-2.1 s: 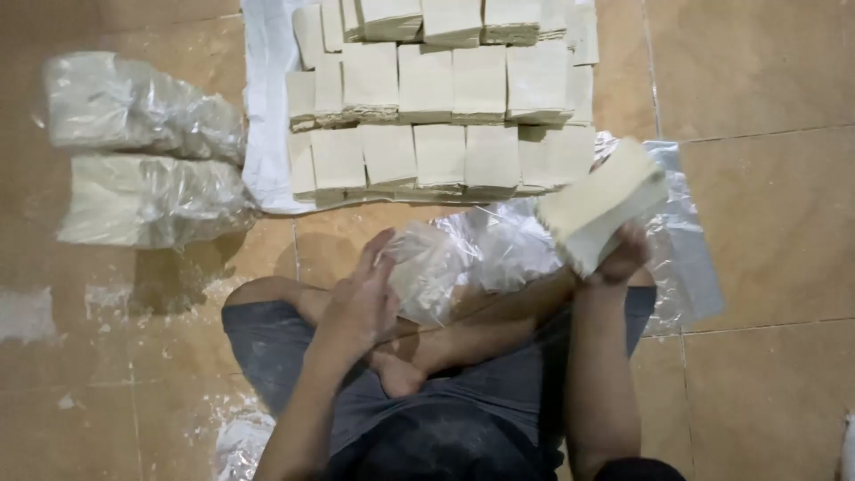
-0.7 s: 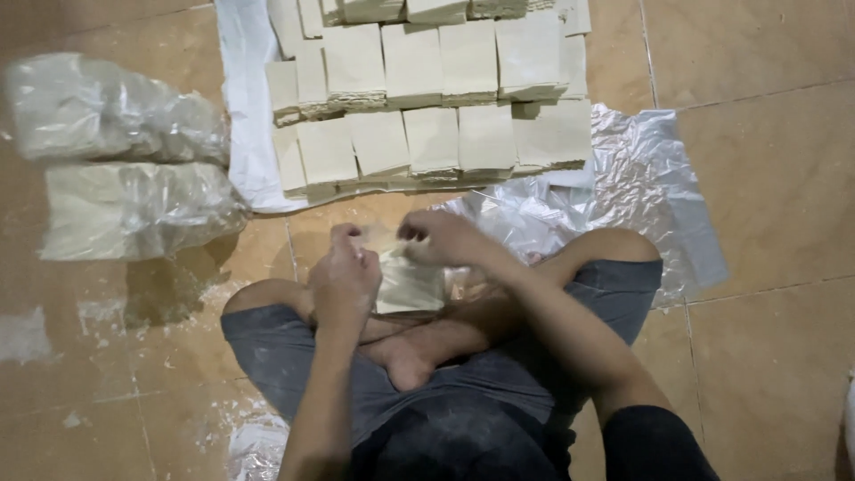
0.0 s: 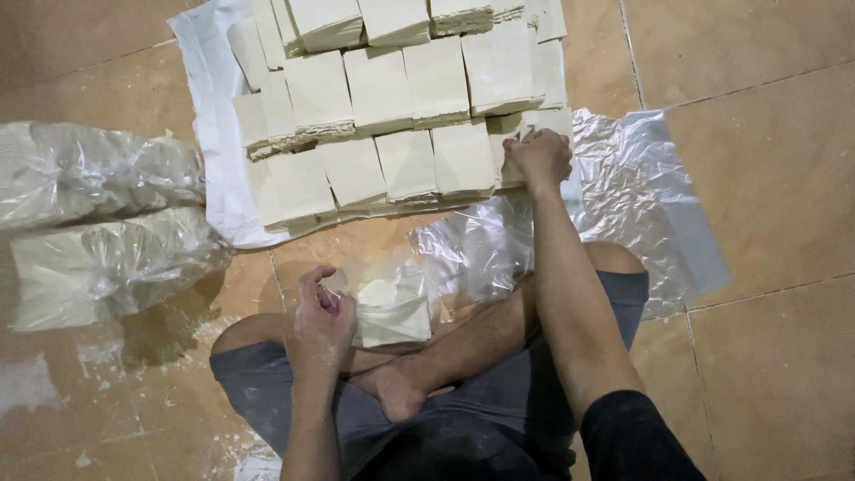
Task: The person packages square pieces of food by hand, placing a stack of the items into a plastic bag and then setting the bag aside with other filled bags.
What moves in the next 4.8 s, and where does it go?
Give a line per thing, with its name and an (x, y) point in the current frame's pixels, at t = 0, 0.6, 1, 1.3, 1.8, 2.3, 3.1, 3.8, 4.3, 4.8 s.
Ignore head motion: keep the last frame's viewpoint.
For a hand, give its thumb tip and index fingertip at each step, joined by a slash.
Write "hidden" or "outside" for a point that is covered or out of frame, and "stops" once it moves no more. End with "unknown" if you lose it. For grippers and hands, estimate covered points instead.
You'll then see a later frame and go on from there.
clear plastic bag: (385, 297) (379, 308) (374, 317) (357, 326) (343, 355) (355, 334) (355, 320) (390, 328) (385, 316) (343, 333)
stack of square dough sheets: (391, 309) (383, 317) (376, 328) (362, 343) (348, 366) (362, 344) (358, 333) (392, 336) (388, 322) (345, 335)
thin bunch of square dough sheets: (526, 142) (531, 143) (418, 212) (359, 292) hidden hidden hidden hidden hidden hidden
left hand: (341, 300)/(334, 278) (337, 321)/(348, 300) (362, 309)/(353, 248) (351, 316)/(341, 254) (351, 311)/(344, 251) (320, 280)/(328, 254) (363, 259)/(367, 230) (392, 285)/(380, 250) (379, 283)/(379, 288) (405, 275)/(404, 276)
right hand: (509, 144)/(525, 149) (527, 138)/(546, 135) (434, 199)/(425, 205) (378, 294)/(395, 281) (386, 302)/(385, 282) (407, 292)/(389, 262) (376, 265)/(380, 250) (396, 275)/(388, 261) (415, 270)/(418, 257) (410, 265)/(419, 264)

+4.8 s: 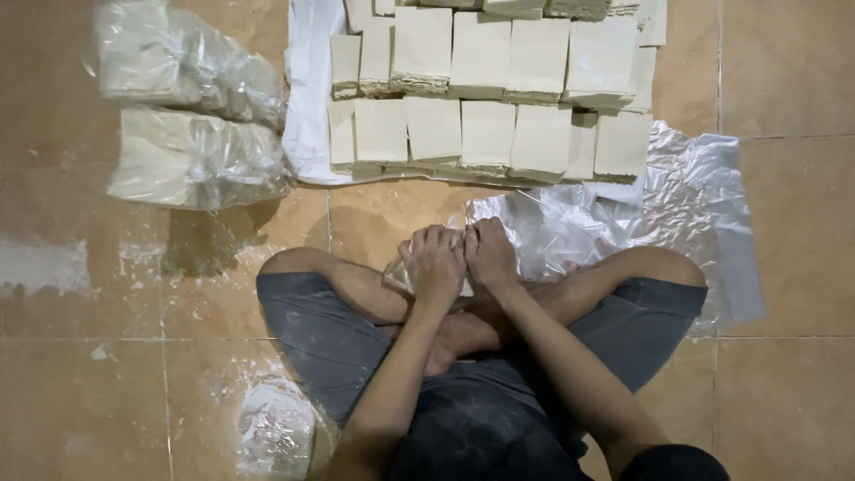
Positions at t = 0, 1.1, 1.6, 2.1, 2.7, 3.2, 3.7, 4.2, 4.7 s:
clear plastic bag: (406, 274) (438, 259) (444, 258) (433, 257) (462, 260) (446, 257) stops
stack of square dough sheets: (406, 277) (437, 265) (443, 263) (430, 260) (461, 266) (446, 260) stops
clear plastic bag: hidden hidden hidden hidden (550, 240) (542, 248) (466, 246) (421, 241) (413, 241)
stack of square dough sheets: (542, 139) (542, 139) (542, 139) (542, 139) (542, 139) (542, 139) (542, 139) (551, 132) (584, 149)
left hand: (461, 240)/(457, 242) (468, 242)/(465, 233) (473, 247)/(466, 245) (466, 250)/(463, 249) (460, 254)/(444, 244) (554, 287)/(500, 238) (431, 261)/(419, 249) (375, 250)/(366, 239) (370, 248)/(379, 253)
right hand: (469, 231)/(474, 233) (483, 244)/(496, 235) (471, 241)/(475, 233) (470, 247)/(473, 232) (548, 270)/(549, 218) (565, 258)/(565, 228) (592, 131)/(599, 127) (549, 137)/(565, 145) (573, 178)/(585, 153)

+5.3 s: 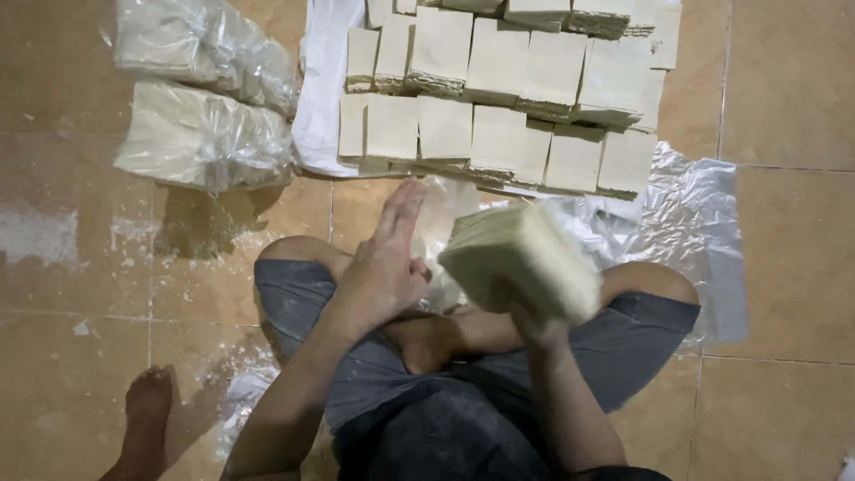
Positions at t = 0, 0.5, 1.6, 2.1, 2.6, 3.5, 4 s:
clear plastic bag: (434, 227) (405, 292) (442, 268) (441, 267) (460, 279) (479, 279) (460, 265)
stack of square dough sheets: (521, 262) (422, 286) (440, 285) (430, 284) (456, 288) (479, 282) (461, 270)
left hand: (415, 265)/(419, 186) (449, 352)/(467, 299) (421, 199)/(418, 185) (417, 198)/(411, 197) (478, 255)/(475, 227) (484, 253)/(468, 250) (485, 254)/(454, 224)
right hand: (519, 266)/(520, 270) (456, 310)/(453, 297) (452, 263)/(452, 235) (516, 241)/(528, 251) (480, 243)/(486, 238) (481, 242)/(485, 260) (490, 247)/(482, 248)

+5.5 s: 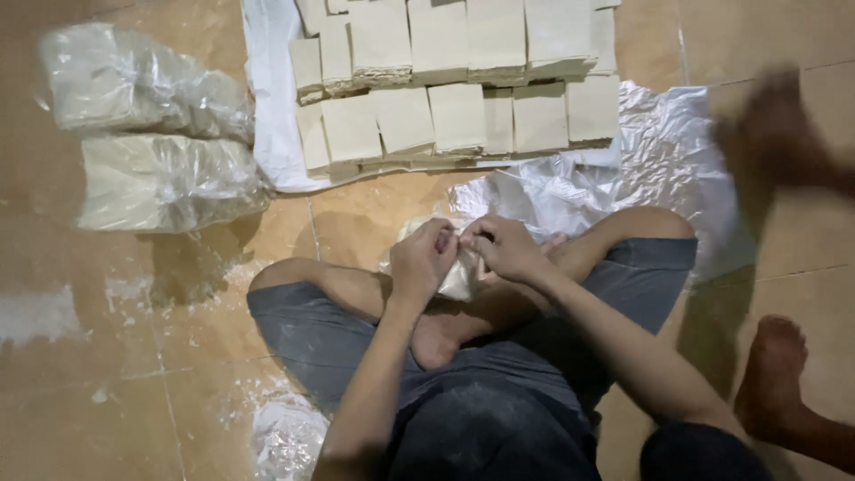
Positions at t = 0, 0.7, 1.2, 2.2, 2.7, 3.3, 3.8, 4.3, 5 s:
clear plastic bag: (452, 265) (420, 250) (448, 251) (415, 250) stops
stack of square dough sheets: (452, 271) (420, 252) (450, 255) (415, 254) stops
clear plastic bag: hidden hidden (521, 205) (507, 137) (456, 169) (444, 228) (469, 250) (478, 222) (385, 224)
left hand: (455, 241)/(450, 229) (454, 243)/(445, 245) (431, 250)/(427, 238) (449, 191)/(461, 184) (407, 221)/(415, 168) (421, 244)/(429, 229) (437, 253)/(447, 248) (470, 271)/(462, 274) (344, 233)/(339, 228)
right hand: (468, 244)/(468, 242) (463, 235)/(461, 236) (526, 185)/(525, 174) (550, 154)/(554, 137) (478, 220)/(493, 139) (468, 217)/(455, 185) (486, 236)/(482, 194) (489, 249)/(486, 222) (580, 111)/(595, 103)

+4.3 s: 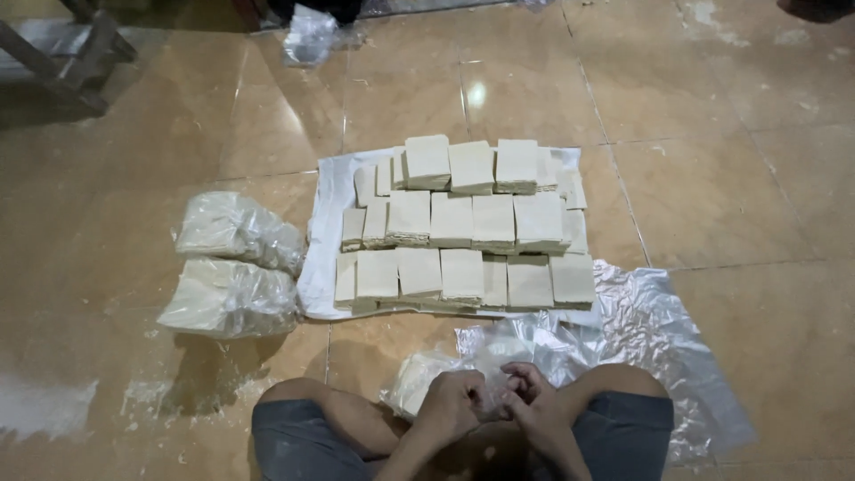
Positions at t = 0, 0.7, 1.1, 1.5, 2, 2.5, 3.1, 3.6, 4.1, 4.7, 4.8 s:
clear plastic bag: (497, 367) (419, 360) (373, 384) (374, 379) (367, 400) (357, 409) (378, 400) (372, 364) (387, 383) (394, 433) (377, 422)
stack of square dough sheets: (461, 274) (461, 274) (461, 274) (467, 273) (471, 276) (478, 273) (503, 351) (510, 363) (462, 388) (383, 429) (371, 412)
left hand: (488, 410)/(481, 410) (385, 362)/(381, 358) (344, 390)/(339, 391) (342, 386)/(336, 384) (334, 420)/(324, 408) (321, 419)/(320, 416) (355, 407)/(358, 406) (343, 377)/(345, 375) (366, 426)/(374, 374) (444, 480)/(449, 424) (436, 427)/(434, 395)
right hand: (506, 396)/(503, 371) (581, 292)/(593, 288) (558, 276)/(561, 272) (468, 283)/(479, 293) (481, 268)/(481, 276) (501, 270)/(495, 268) (540, 358)/(532, 336) (545, 373)/(533, 335) (484, 408)/(465, 399) (401, 444)/(403, 414) (417, 436)/(419, 412)

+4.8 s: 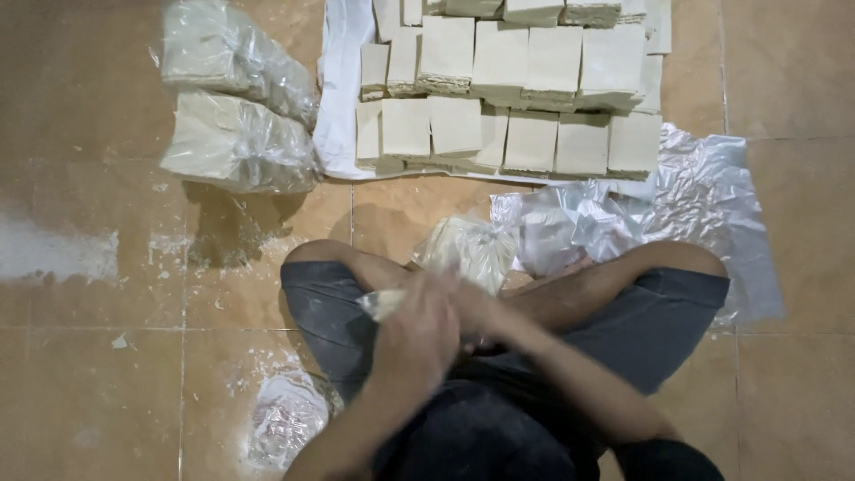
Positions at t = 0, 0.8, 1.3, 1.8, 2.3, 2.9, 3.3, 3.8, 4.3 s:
clear plastic bag: (387, 306) (475, 250) (483, 266) (476, 264) (472, 270) (483, 272) (480, 262) (483, 252) (478, 242)
stack of square dough sheets: (385, 306) (468, 266) (476, 277) (470, 276) (468, 280) (481, 283) (481, 272) (481, 259) (478, 251)
left hand: (454, 316)/(453, 284) (463, 195)/(469, 180) (495, 212)/(508, 195) (478, 209)/(478, 180) (484, 240)/(485, 208) (492, 241)/(494, 201) (488, 250)/(485, 213) (467, 228)/(471, 225) (482, 217)/(470, 206)
right hand: (428, 317)/(429, 294) (544, 251)/(544, 230) (499, 245)/(512, 214) (515, 257)/(499, 229) (500, 235)/(506, 222) (496, 226)/(504, 204) (495, 245)/(497, 216) (500, 227)/(507, 206) (498, 209)/(497, 209)

